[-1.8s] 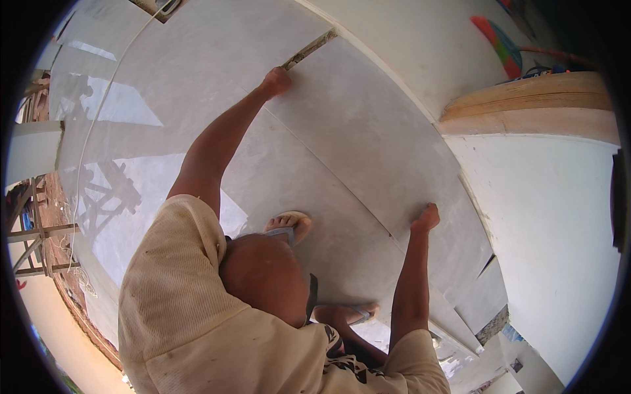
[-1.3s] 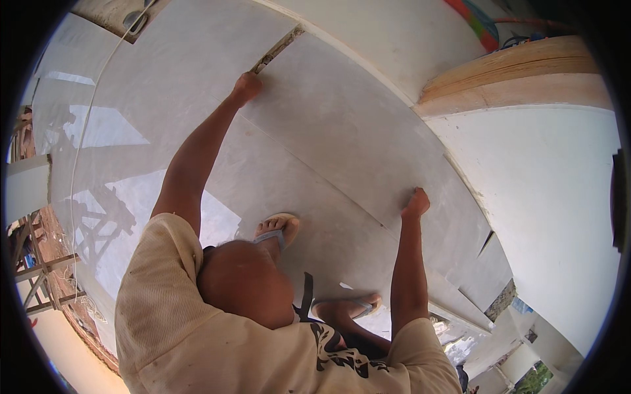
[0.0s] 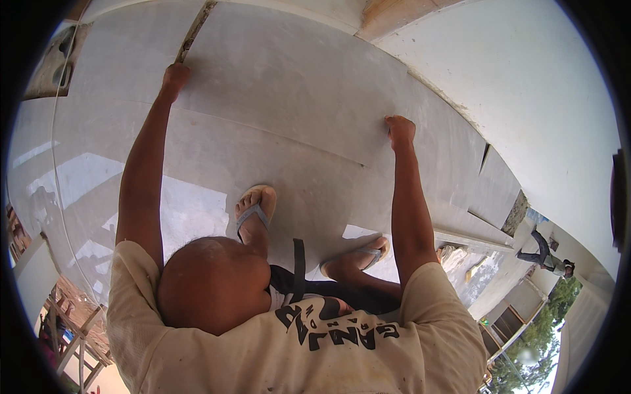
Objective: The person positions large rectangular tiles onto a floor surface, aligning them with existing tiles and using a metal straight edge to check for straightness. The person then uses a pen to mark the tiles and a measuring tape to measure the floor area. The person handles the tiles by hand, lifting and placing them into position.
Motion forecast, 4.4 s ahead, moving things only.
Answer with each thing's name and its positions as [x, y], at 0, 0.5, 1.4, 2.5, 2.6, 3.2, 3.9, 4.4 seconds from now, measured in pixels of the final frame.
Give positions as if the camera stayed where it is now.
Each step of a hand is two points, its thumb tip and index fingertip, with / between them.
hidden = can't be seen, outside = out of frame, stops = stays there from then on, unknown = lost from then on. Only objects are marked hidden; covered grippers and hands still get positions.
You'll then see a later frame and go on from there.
large gray rectangular tile: [293, 75] [298, 74] [282, 80] [256, 64] [257, 65] [258, 67] [262, 66] [264, 68]
left hand: [183, 73]/[182, 76] [185, 72]/[187, 75] [170, 74]/[168, 75] [139, 54]/[136, 53] [141, 53]/[137, 52] [146, 56]/[143, 55] [158, 62]/[155, 60] [161, 65]/[161, 64]
right hand: [387, 117]/[390, 124] [390, 122]/[389, 125] [384, 126]/[382, 127] [360, 113]/[357, 111] [358, 114]/[356, 112] [357, 109]/[358, 112] [361, 106]/[362, 110] [365, 107]/[362, 108]

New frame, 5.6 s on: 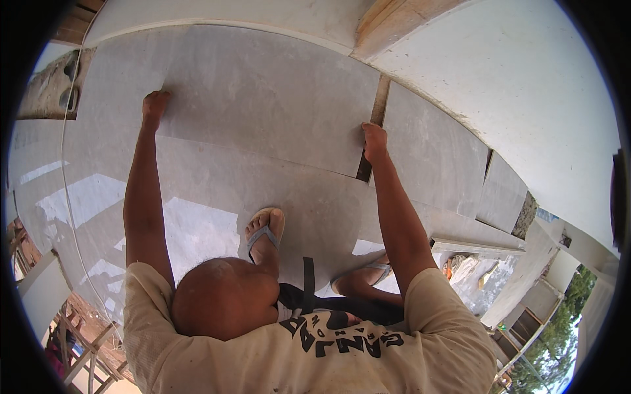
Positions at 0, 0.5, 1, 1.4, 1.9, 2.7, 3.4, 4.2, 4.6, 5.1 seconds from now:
large gray rectangular tile: [436, 154] [436, 154] [436, 154] [436, 154] [437, 163] [437, 158] [447, 176] [450, 174] [451, 173] [461, 175]
left hand: [167, 92]/[165, 93] [170, 90]/[166, 94] [163, 90]/[151, 92] [224, 50]/[217, 40] [384, 146]/[367, 135] [376, 135]/[359, 130] [404, 152]/[393, 151] [422, 163]/[408, 158] [422, 165]/[406, 154] [427, 166]/[407, 151]
right hand: [365, 125]/[360, 130] [363, 125]/[362, 126] [359, 134]/[359, 142] [422, 189]/[423, 194] [460, 213]/[461, 215] [474, 192]/[475, 193] [484, 208]/[486, 210] [489, 208]/[493, 210] [488, 210]/[493, 213] [484, 196]/[491, 196]

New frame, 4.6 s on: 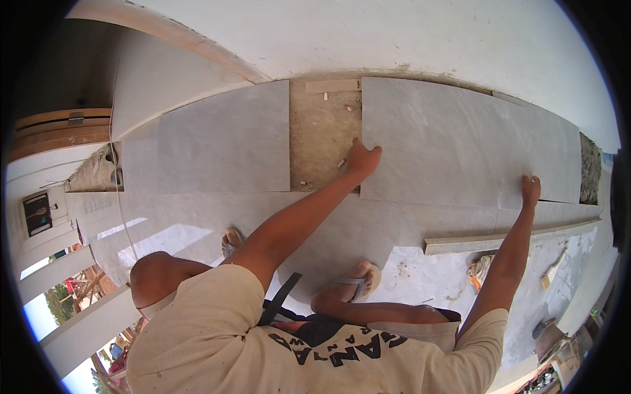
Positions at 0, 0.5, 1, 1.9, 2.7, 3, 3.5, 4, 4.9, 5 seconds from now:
large gray rectangular tile: [222, 141] [222, 141] [222, 141] [222, 141] [222, 141] [222, 141] [223, 144] [224, 146] [243, 141] [246, 141]
large gray rectangular tile: [452, 143] [446, 140] [462, 142] [479, 138] stops
left hand: [378, 150]/[360, 144] [383, 149]/[361, 140] [400, 155]/[387, 144] [213, 301]/[215, 303] [182, 204]/[181, 201] [161, 162]/[158, 164] [168, 154]/[168, 158] [167, 157]/[168, 160] [178, 148]/[179, 151] [180, 147]/[182, 151]
right hand: [526, 175]/[536, 175] [502, 157]/[514, 152] [473, 153]/[483, 144] [341, 125]/[348, 114] [331, 170]/[341, 163] [310, 171]/[323, 164] [295, 135]/[300, 138] [290, 130]/[293, 133] [324, 134]/[328, 131] [327, 134]/[330, 132]

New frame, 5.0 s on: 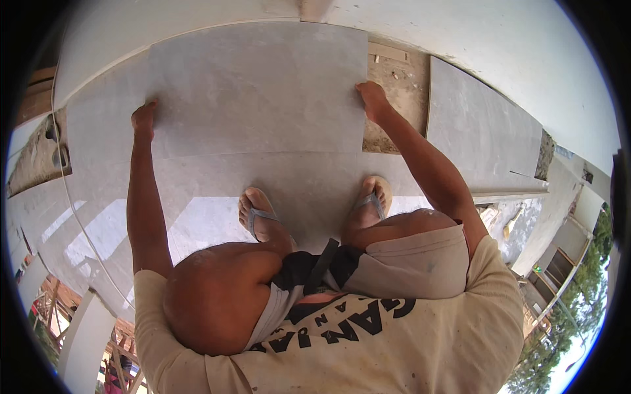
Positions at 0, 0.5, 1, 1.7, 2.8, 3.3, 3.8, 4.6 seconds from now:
left hand: [155, 99]/[154, 105] [154, 105]/[154, 113] [158, 105]/[157, 112] [165, 110]/[161, 112] stops

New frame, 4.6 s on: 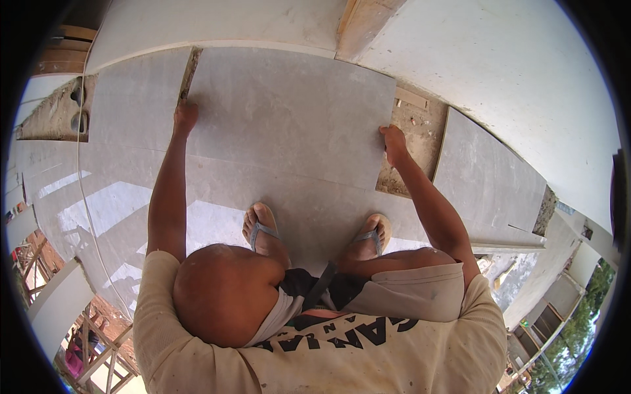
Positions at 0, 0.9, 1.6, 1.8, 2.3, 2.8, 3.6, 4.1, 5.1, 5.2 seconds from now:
large gray rectangular tile: [288, 110] [289, 109] [285, 107] [281, 109] [279, 107] [274, 107] stops
left hand: [193, 104]/[188, 103] [195, 106]/[187, 103] [193, 109]/[190, 108] [190, 114]/[187, 113] [187, 114]/[179, 112] [182, 111]/[177, 109] [182, 113]/[177, 112] [180, 112]/[175, 119] [183, 111]/[178, 111] [183, 111]/[176, 110]
right hand: [381, 126]/[382, 130] [383, 126]/[386, 131] [382, 123]/[382, 126] [376, 123]/[377, 126] [378, 124]/[378, 126] [373, 124]/[372, 124] [370, 122]/[370, 123] [369, 121]/[368, 122] [374, 120]/[374, 121] [374, 121]/[375, 121]

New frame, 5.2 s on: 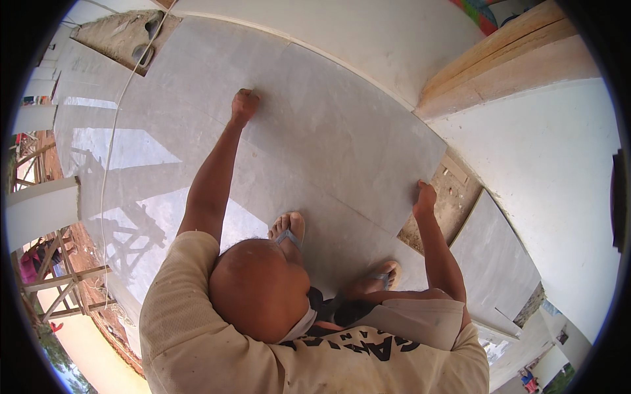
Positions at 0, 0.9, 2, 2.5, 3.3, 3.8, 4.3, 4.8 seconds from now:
left hand: [259, 96]/[251, 92] [257, 97]/[255, 97] [260, 100]/[254, 97] [261, 102]/[255, 97] [239, 138]/[233, 136] stops

